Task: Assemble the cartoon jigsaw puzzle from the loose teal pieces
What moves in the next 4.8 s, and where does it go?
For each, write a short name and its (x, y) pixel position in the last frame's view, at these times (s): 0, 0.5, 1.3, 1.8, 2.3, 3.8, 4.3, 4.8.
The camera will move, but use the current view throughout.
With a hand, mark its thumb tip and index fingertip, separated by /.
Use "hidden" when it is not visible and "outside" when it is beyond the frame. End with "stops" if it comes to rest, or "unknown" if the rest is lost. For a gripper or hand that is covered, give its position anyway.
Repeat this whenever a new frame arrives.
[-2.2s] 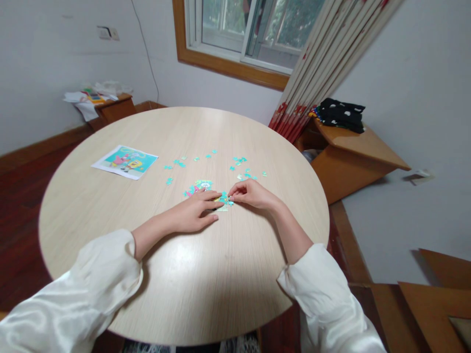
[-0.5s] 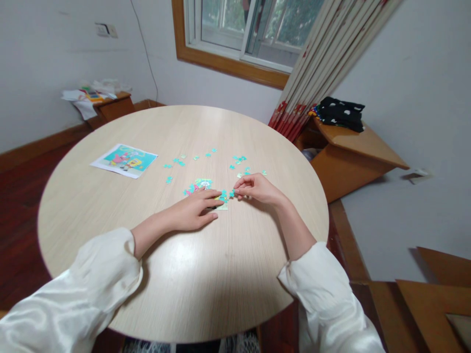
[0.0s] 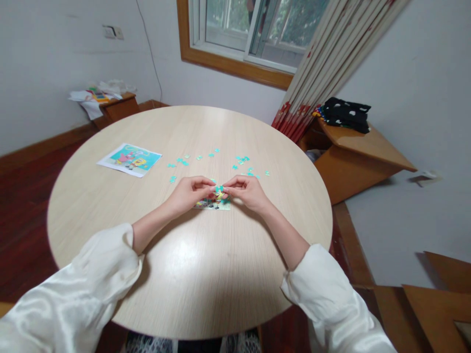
teal puzzle piece: (219, 189) (191, 192) (190, 203) (189, 201) stops
left hand: (219, 190)/(215, 189) (192, 190)/(193, 192) (192, 200)/(193, 202) (191, 198)/(194, 200) (188, 197)/(185, 200) (189, 199)/(193, 200) stops

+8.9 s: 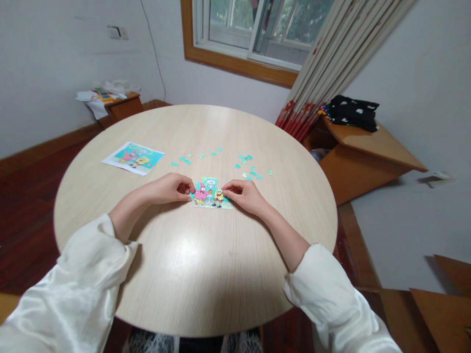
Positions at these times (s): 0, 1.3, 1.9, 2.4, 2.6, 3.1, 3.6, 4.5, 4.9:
left hand: (191, 199)/(191, 197) (196, 190)/(185, 190) (191, 175)/(183, 181) (191, 174)/(184, 181) (191, 174)/(184, 181) (194, 176)/(186, 183) (197, 180)/(192, 185) (192, 175)/(197, 177) (193, 176)/(198, 176)
right hand: (222, 192)/(220, 193) (244, 189)/(241, 185) (240, 189)/(240, 186) (244, 183)/(242, 188) (244, 178)/(243, 186) (237, 178)/(237, 177) (235, 179)/(235, 177) stops

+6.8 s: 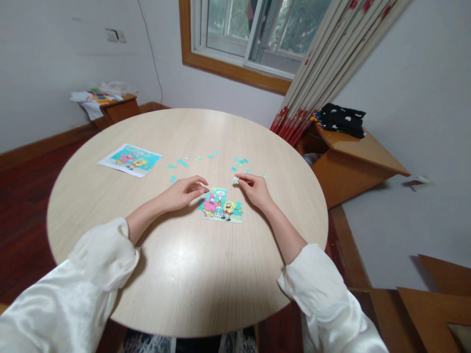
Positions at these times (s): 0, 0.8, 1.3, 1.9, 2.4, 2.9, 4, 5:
left hand: (204, 192)/(207, 188) (169, 163)/(172, 164) (173, 166)/(172, 168) (174, 170)/(172, 168) (176, 172)/(173, 171) (175, 172)/(172, 172) stops
right hand: (238, 180)/(233, 176) (238, 180)/(233, 177) (238, 180)/(233, 177) (239, 180)/(233, 177) (240, 183)/(232, 181) (253, 177)/(246, 174) (268, 176)/(264, 174) (265, 178)/(263, 174)

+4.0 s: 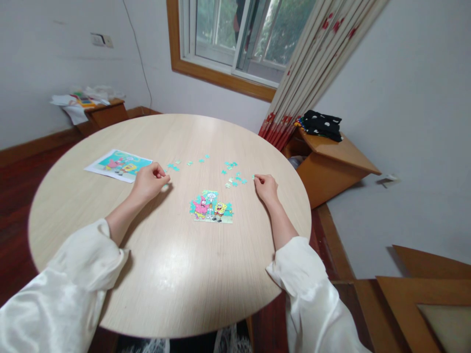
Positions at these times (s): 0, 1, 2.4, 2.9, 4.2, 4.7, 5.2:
pale green puzzle piece: (255, 176) (253, 177) (244, 176) (239, 181) (233, 185) (232, 191) (233, 193)
right hand: (256, 179)/(253, 177) (254, 180)/(252, 177) (246, 172)/(243, 174) (239, 177)/(239, 182) (233, 185)/(231, 182) (232, 192)/(230, 189) (233, 191)/(228, 192)

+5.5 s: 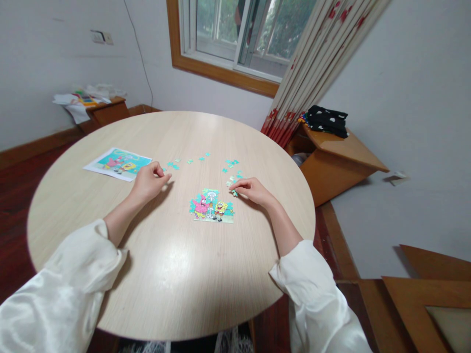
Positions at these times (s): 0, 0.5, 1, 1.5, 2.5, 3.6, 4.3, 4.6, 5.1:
pale green puzzle piece: (228, 183) (228, 183) (228, 183) (228, 183) (227, 184) (218, 183) (198, 199) (194, 209) (192, 214)
pale green puzzle piece: (234, 193) (234, 192) (235, 192) (235, 192) hidden hidden (235, 182) stops
left hand: (169, 175)/(160, 178) (170, 175)/(161, 178) (170, 175)/(161, 178) (170, 175)/(160, 178) (170, 176)/(162, 178) (181, 175)/(173, 181) (198, 201)/(195, 200) (195, 207)/(196, 210) (192, 214)/(191, 216)
right hand: (235, 191)/(229, 193) (236, 192)/(231, 194) (235, 193)/(231, 194) (236, 191)/(232, 192) (227, 186)/(225, 185) (219, 182)/(215, 185) (203, 199)/(199, 197) (208, 198)/(202, 198) (208, 200)/(202, 200)

